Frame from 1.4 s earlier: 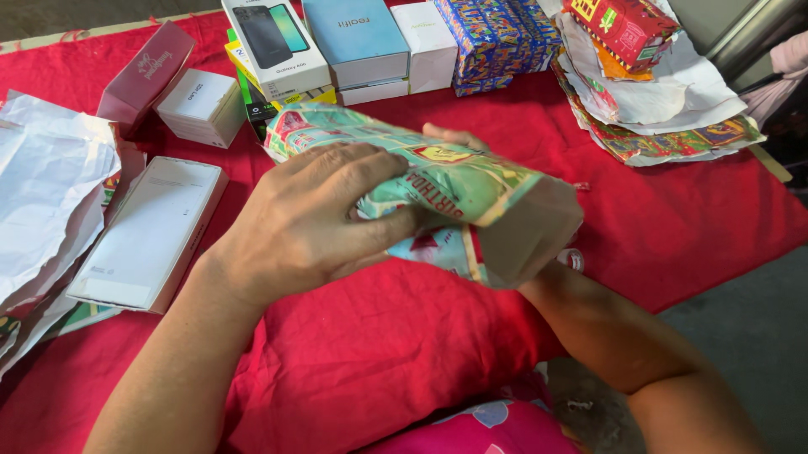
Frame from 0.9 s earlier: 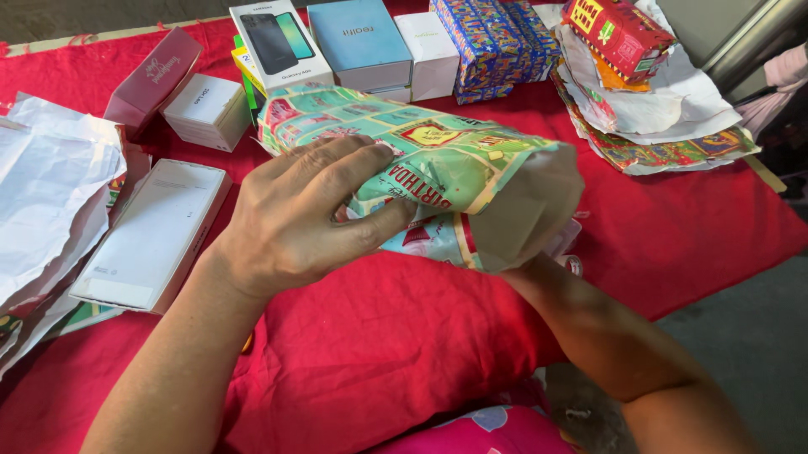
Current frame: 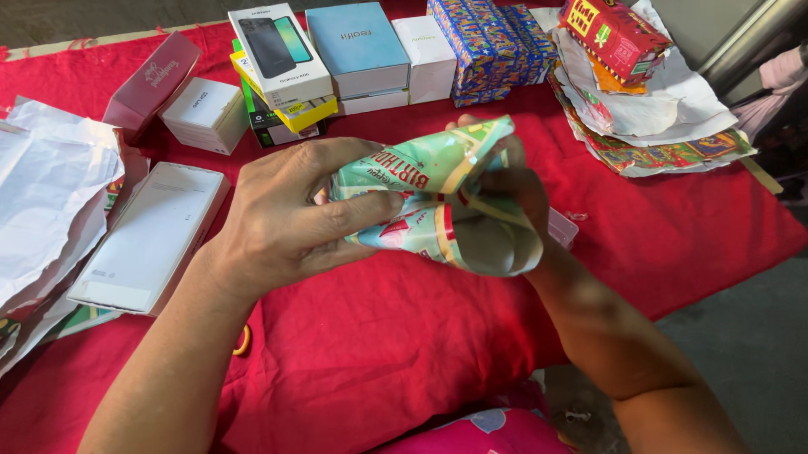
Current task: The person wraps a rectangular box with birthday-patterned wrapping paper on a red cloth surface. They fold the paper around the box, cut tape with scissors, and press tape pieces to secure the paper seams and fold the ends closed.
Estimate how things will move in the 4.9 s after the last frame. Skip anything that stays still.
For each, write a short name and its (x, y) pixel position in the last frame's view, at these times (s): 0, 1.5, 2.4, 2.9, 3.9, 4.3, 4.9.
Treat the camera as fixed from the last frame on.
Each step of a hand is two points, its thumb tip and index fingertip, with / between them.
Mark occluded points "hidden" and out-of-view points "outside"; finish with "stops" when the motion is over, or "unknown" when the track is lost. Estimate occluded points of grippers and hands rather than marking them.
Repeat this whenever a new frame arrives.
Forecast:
box wrapped in birthday paper: (423, 195) (345, 316) (360, 316) stops
left hand: (392, 247)/(395, 203) (331, 202)/(337, 215) (328, 189)/(343, 205) (334, 194)/(352, 207) (319, 194)/(325, 208) (321, 195)/(325, 210) (327, 202)/(338, 211)
right hand: (486, 182)/(475, 125) (389, 197)/(379, 208) (383, 192)/(370, 201) (384, 196)/(367, 208) (387, 193)/(378, 203) (391, 187)/(379, 201) (386, 197)/(373, 208)

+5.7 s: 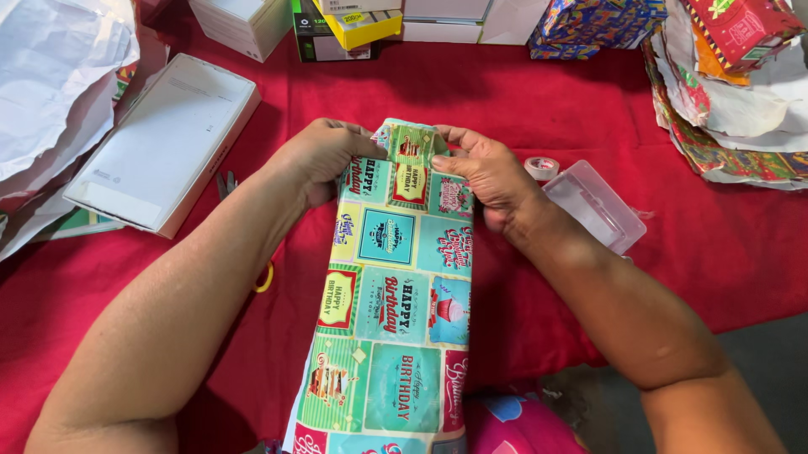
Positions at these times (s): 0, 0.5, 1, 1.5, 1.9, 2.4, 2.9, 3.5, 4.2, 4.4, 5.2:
box wrapped in birthday paper: (395, 284) (396, 285) (406, 288) (408, 285) (408, 288) (412, 278) (431, 258) (530, 235) (443, 257) (441, 262) (425, 276)
left hand: (383, 148)/(383, 148) (384, 144)/(377, 140) (385, 154)/(383, 151) (389, 161)/(399, 146) (390, 182)/(405, 157) (388, 133)/(384, 151) (372, 88)/(378, 121) (427, 148)/(427, 103) (383, 109)/(391, 129) (376, 130)/(382, 144) (384, 146)/(382, 145)
right hand: (435, 157)/(427, 135) (438, 158)/(425, 154) (433, 161)/(421, 153) (445, 157)/(437, 151) (448, 161)/(428, 151) (454, 143)/(442, 124) (460, 127)/(431, 115) (451, 136)/(396, 132) (464, 105)/(430, 119) (453, 126)/(427, 136) (444, 142)/(434, 137)

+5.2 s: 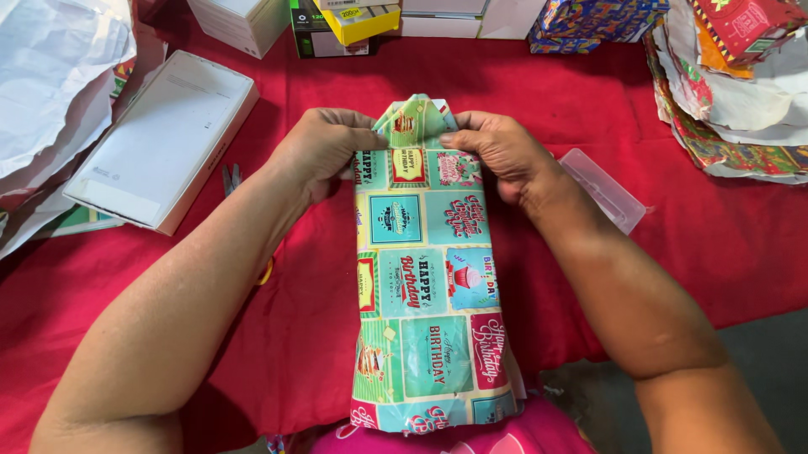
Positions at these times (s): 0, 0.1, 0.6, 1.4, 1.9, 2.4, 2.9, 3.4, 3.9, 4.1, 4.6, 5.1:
box wrapped in birthday paper: (427, 267) (427, 268) (426, 271) (428, 277) (435, 289) (435, 288) (432, 291) (406, 280) (414, 284) (421, 282) stops
left hand: (386, 138)/(383, 137) (389, 138)/(385, 139) (390, 140)/(385, 137) (391, 152)/(394, 147) (379, 168)/(397, 164) (377, 173)/(395, 175) (354, 241)/(401, 185) (348, 173)/(400, 156) (451, 231)/(437, 149) (460, 235)/(429, 168) (459, 226)/(431, 162) (455, 229)/(430, 161)
right hand: (444, 135)/(434, 130) (441, 135)/(433, 131) (447, 140)/(445, 132) (450, 151)/(434, 140) (447, 169)/(439, 157) (470, 188)/(442, 169) (488, 235)/(442, 170) (489, 199)/(450, 160) (492, 197)/(453, 156) (487, 215)/(471, 163) (657, 253)/(655, 240) (636, 258)/(636, 246)

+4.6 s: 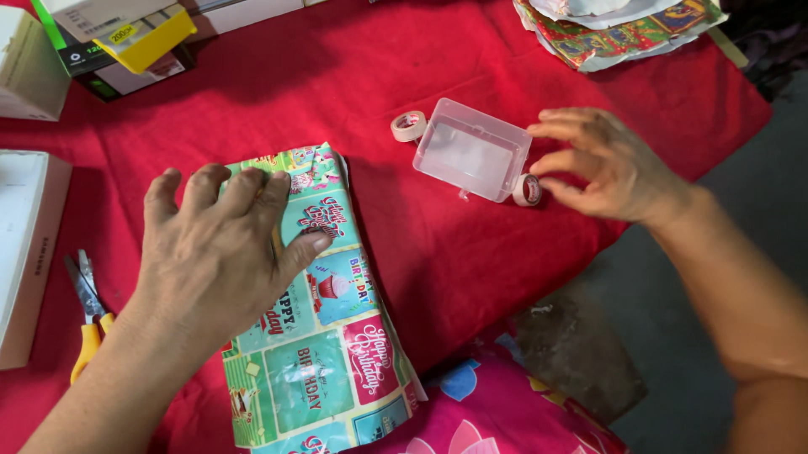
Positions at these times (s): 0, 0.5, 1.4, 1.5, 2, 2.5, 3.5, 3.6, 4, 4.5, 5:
box wrapped in birthday paper: (309, 300) (306, 302) (306, 309) (308, 310) (301, 318) (300, 316) (296, 314) (295, 316) (291, 318) (299, 313) (303, 312)
small roll of clear tape: (528, 190) (528, 198) (557, 127) (555, 102) (324, 81) (264, 130) (249, 154) (228, 162) (228, 162) (238, 172) (246, 235)
left hand: (325, 237)/(276, 176) (324, 240)/(276, 174) (322, 245)/(279, 180) (321, 245)/(278, 179) (314, 257)/(285, 195) (226, 234)/(243, 217) (209, 213)/(197, 163) (225, 212)/(214, 164) (224, 187)/(218, 166) (218, 202)/(199, 194) (234, 201)/(226, 198)
right hand: (551, 182)/(542, 171) (534, 195)/(525, 185) (541, 136)/(543, 120) (544, 108)/(548, 102) (318, 89)/(314, 86) (254, 132)/(253, 135) (241, 158)/(231, 148) (235, 169)/(225, 152) (224, 164)/(220, 159) (239, 147)/(228, 158) (245, 95)/(255, 70)

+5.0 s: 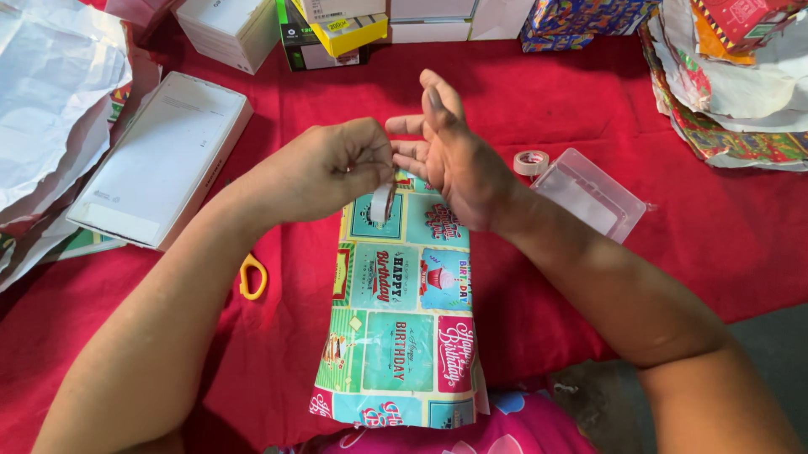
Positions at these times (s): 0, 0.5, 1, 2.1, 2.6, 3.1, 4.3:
small roll of clear tape: (381, 204) (376, 210) (376, 202) (378, 178) (382, 177) (385, 171) (382, 183)
left hand: (383, 174)/(377, 170) (380, 181)/(384, 178) (383, 176)/(386, 166) (376, 172)/(378, 156) (387, 154)/(380, 144) (392, 189)/(388, 148) (399, 197)/(383, 160)
right hand: (438, 91)/(426, 77) (417, 208)/(408, 162) (414, 213)/(396, 175) stops

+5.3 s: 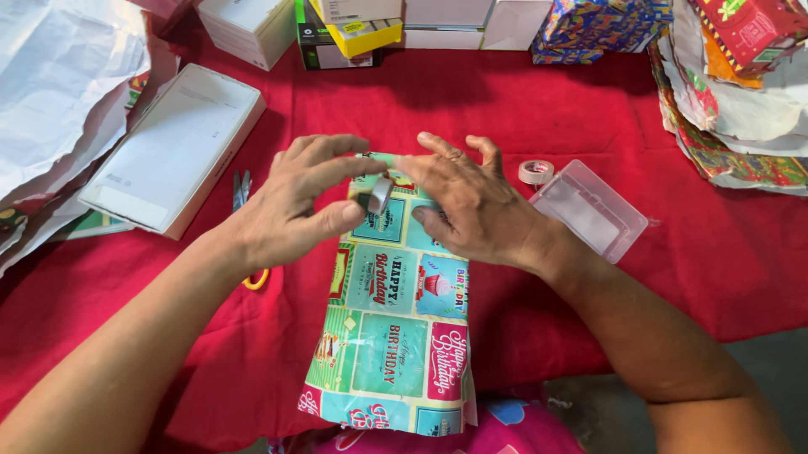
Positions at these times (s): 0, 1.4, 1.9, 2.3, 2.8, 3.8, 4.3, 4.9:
small roll of clear tape: (379, 194) (379, 194) (379, 194) (379, 194) (379, 194) (379, 194) (378, 177) (380, 170)
yellow-handled scissors: (244, 224) (232, 252) (289, 165) (380, 134) (393, 137) (288, 165) (300, 171) (310, 176)
left hand: (360, 219)/(377, 164) (216, 277)/(213, 247) (277, 180)/(275, 131) (362, 152)/(349, 118) (368, 150)/(364, 113) (252, 179)/(274, 141) (252, 177)/(294, 129) (268, 179)/(297, 145)
right hand: (419, 212)/(398, 165) (391, 240)/(393, 168) (429, 199)/(444, 163) (459, 147)/(463, 134) (453, 148)/(461, 143) (451, 136)/(439, 147) (360, 192)/(380, 157) (375, 164)/(383, 144)

